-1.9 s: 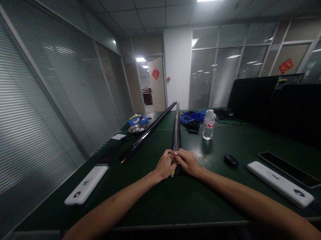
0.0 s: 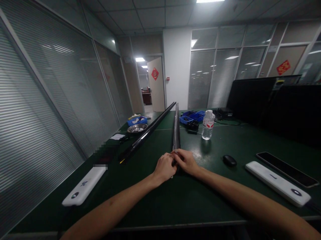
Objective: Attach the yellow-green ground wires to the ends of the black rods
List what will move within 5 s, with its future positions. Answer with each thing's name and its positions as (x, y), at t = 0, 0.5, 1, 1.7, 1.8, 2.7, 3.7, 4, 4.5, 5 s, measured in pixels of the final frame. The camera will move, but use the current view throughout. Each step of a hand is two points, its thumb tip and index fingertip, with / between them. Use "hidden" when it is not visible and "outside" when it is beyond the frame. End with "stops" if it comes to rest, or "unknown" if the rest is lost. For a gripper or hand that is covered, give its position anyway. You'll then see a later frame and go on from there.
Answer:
yellow-green ground wire with ring terminal: (173, 176) (172, 176) (172, 172) (173, 169) stops
right hand: (174, 155)/(172, 156) (176, 153)/(179, 159) stops

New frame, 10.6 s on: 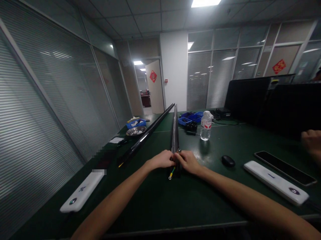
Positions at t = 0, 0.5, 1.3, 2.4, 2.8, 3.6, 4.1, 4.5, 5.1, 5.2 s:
left hand: (175, 165)/(173, 167) (175, 166)/(174, 167) (175, 165)/(174, 165) (175, 166)/(175, 164) (173, 165)/(175, 164) (173, 165)/(174, 165) (175, 166)/(176, 164) (173, 165)/(174, 165) (176, 166)/(178, 160) (176, 168)/(178, 159)

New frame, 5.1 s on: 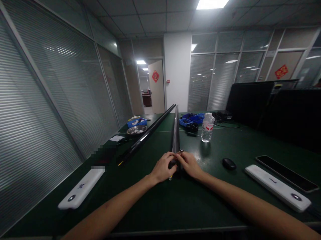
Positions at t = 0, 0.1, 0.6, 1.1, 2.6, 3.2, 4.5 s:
left hand: (177, 167)/(179, 160) (177, 169)/(178, 160) (176, 170)/(177, 154) (176, 169)/(177, 156) (176, 168)/(179, 162) stops

